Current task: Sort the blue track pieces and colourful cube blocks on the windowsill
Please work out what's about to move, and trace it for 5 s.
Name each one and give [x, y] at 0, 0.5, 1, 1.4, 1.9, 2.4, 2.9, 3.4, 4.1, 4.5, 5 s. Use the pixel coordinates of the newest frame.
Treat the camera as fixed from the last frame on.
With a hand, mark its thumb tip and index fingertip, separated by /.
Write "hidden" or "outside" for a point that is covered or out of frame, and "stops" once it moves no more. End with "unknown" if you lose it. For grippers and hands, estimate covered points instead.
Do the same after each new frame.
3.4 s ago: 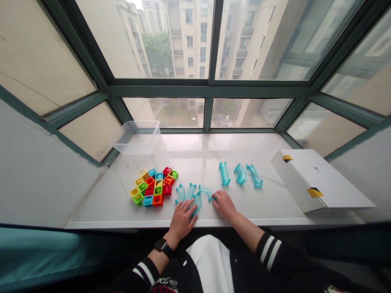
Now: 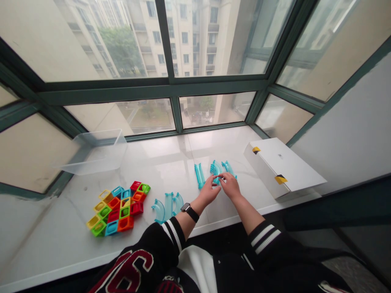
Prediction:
curved translucent blue track piece: [179, 202] [179, 202] [179, 202] [179, 202] [179, 202] [182, 206] [197, 204] [196, 204] [198, 203] [208, 187] [222, 166]
left hand: [220, 188]/[217, 176] [220, 188]/[217, 176] [220, 189]/[216, 176] [204, 204]/[205, 197] [158, 224]/[159, 212] [165, 228]/[170, 216] [172, 228]/[179, 215] [161, 224]/[165, 216] [163, 222]/[165, 221] stops
right hand: [221, 179]/[218, 177] [222, 180]/[217, 176] [222, 180]/[218, 174] [223, 190]/[221, 182] [208, 210]/[202, 204] [188, 220]/[183, 216] [206, 217]/[203, 215] [206, 216]/[202, 214] [208, 216]/[203, 216] [218, 201]/[215, 200] [228, 177]/[225, 176]

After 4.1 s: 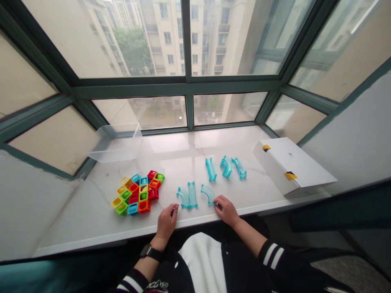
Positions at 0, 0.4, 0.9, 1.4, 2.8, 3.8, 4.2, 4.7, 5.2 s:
curved translucent blue track piece: [208, 194] [219, 179] [233, 161] [228, 163] stops
straight translucent blue track piece: [192, 195] [192, 195] [192, 195] [192, 195] [192, 195] [192, 195] [191, 193] [197, 195] [202, 194]
right hand: [218, 206]/[213, 205] [228, 191]/[225, 190] [238, 171]/[236, 170] [233, 170]/[231, 169] [233, 171]/[230, 168] [232, 174]/[231, 169] [200, 212]/[193, 203] [207, 209]/[203, 207] [214, 207]/[209, 208]

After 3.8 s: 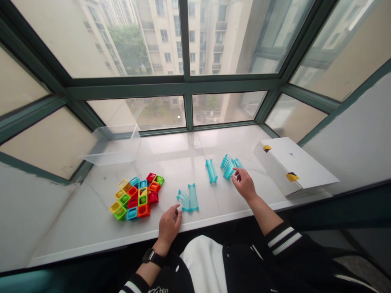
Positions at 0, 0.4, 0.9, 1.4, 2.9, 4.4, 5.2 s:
straight translucent blue track piece: [193, 197] [193, 196] [199, 198] [204, 197] [210, 168] stops
left hand: [180, 211]/[180, 206] [182, 214]/[186, 207] [181, 213]/[184, 207] [179, 211]/[179, 204] [213, 184]/[211, 175] [213, 186]/[211, 177] [212, 188]/[209, 177]
right hand: [233, 176]/[232, 170] [201, 215]/[194, 206] [208, 212]/[204, 210] [215, 210]/[211, 211] [218, 176]/[214, 174] stops

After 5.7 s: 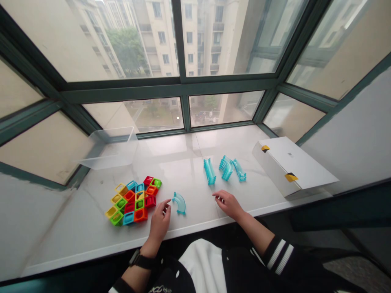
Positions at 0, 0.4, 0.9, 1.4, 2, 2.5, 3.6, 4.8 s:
curved translucent blue track piece: [180, 203] [181, 203] [192, 202] [211, 196] [210, 198] [229, 176] [229, 163] [228, 163]
left hand: [170, 206]/[171, 201] [177, 213]/[177, 208] [187, 218]/[190, 211] [180, 210]/[180, 212] [182, 214]/[182, 211] [186, 209]/[188, 205] stops
right hand: [218, 199]/[212, 197] [193, 218]/[185, 210] [204, 211]/[200, 210] [222, 208]/[218, 207] [222, 208]/[218, 208] [238, 188]/[235, 186] [234, 170]/[232, 170] [233, 172]/[231, 169]

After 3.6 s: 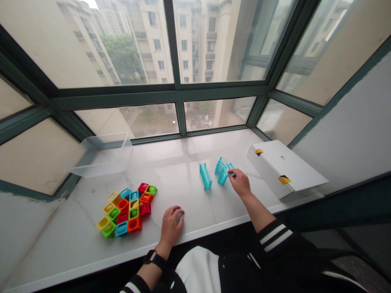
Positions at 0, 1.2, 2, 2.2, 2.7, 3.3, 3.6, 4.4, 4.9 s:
cluster of colourful cube blocks: [126, 211] [126, 211] [126, 211] [126, 211] [126, 211] [128, 211] [128, 211] [129, 213] [154, 218]
green cube block: [152, 190] [152, 190] [152, 190] [152, 190] [152, 190] [152, 190] [152, 190] [155, 192] [181, 201]
orange cube block: [147, 198] [147, 198] [147, 198] [147, 198] [147, 198] [147, 198] [147, 198] [150, 200] [174, 208]
left hand: [180, 216]/[184, 213] [180, 216]/[184, 214] [180, 216]/[184, 214] [179, 217]/[184, 213] [173, 214]/[177, 207] [130, 196]/[119, 193] [132, 198]/[120, 196] [133, 199]/[124, 196] [159, 202]/[151, 194]
right hand: [230, 175]/[228, 174] [229, 176]/[227, 173] [231, 181]/[232, 171] [228, 196]/[225, 188] [220, 207]/[215, 203] stops

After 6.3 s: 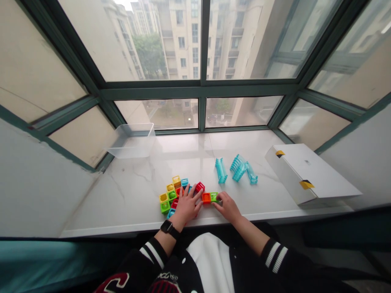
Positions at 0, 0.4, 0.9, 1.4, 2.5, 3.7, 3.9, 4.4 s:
green cube block: [214, 197] [208, 197] [220, 197] [222, 197] [215, 199] [227, 190] stops
orange cube block: [206, 198] [201, 198] [201, 199] [197, 198] stops
left hand: [201, 202]/[204, 189] [202, 203]/[203, 193] [201, 202]/[202, 194] [197, 203]/[199, 195] [216, 208]/[214, 195] [194, 201]/[193, 190] stops
right hand: [215, 202]/[217, 201] [211, 202]/[211, 202] [223, 202]/[226, 202] [225, 203]/[226, 201] [216, 208]/[216, 191] [224, 193]/[228, 184] stops

